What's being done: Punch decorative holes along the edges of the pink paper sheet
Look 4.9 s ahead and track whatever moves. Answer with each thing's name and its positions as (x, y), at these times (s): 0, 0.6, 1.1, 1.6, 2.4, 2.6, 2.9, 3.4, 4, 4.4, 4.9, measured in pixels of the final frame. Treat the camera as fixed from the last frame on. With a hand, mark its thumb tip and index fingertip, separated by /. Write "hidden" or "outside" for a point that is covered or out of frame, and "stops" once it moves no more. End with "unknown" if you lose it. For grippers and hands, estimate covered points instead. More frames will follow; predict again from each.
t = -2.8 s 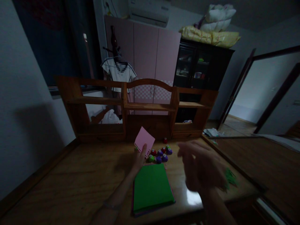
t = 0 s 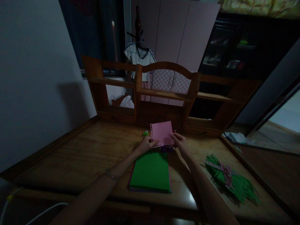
pink paper sheet: (162, 134) (139, 121) (151, 124) (152, 125) (157, 131) (157, 130) (157, 129) (157, 129) stops
purple craft punch: (169, 148) (169, 148) (169, 143) (164, 136) (164, 139) (162, 139) (162, 139) (162, 140) stops
left hand: (160, 140)/(158, 144) (147, 129)/(147, 133) (151, 131)/(153, 138) (157, 134)/(156, 133) (155, 133)/(156, 136) (155, 133)/(156, 136) (155, 134)/(156, 136) (156, 134)/(156, 136) (156, 134)/(157, 136) (156, 135)/(157, 137) (158, 137)/(159, 134)
right hand: (172, 135)/(170, 138) (175, 137)/(174, 138) (170, 141)/(172, 142) (166, 136)/(166, 135) (162, 142)/(162, 137) (163, 140)/(161, 138) (164, 137)/(163, 138) (164, 138)/(161, 139) (164, 138)/(162, 140) stops

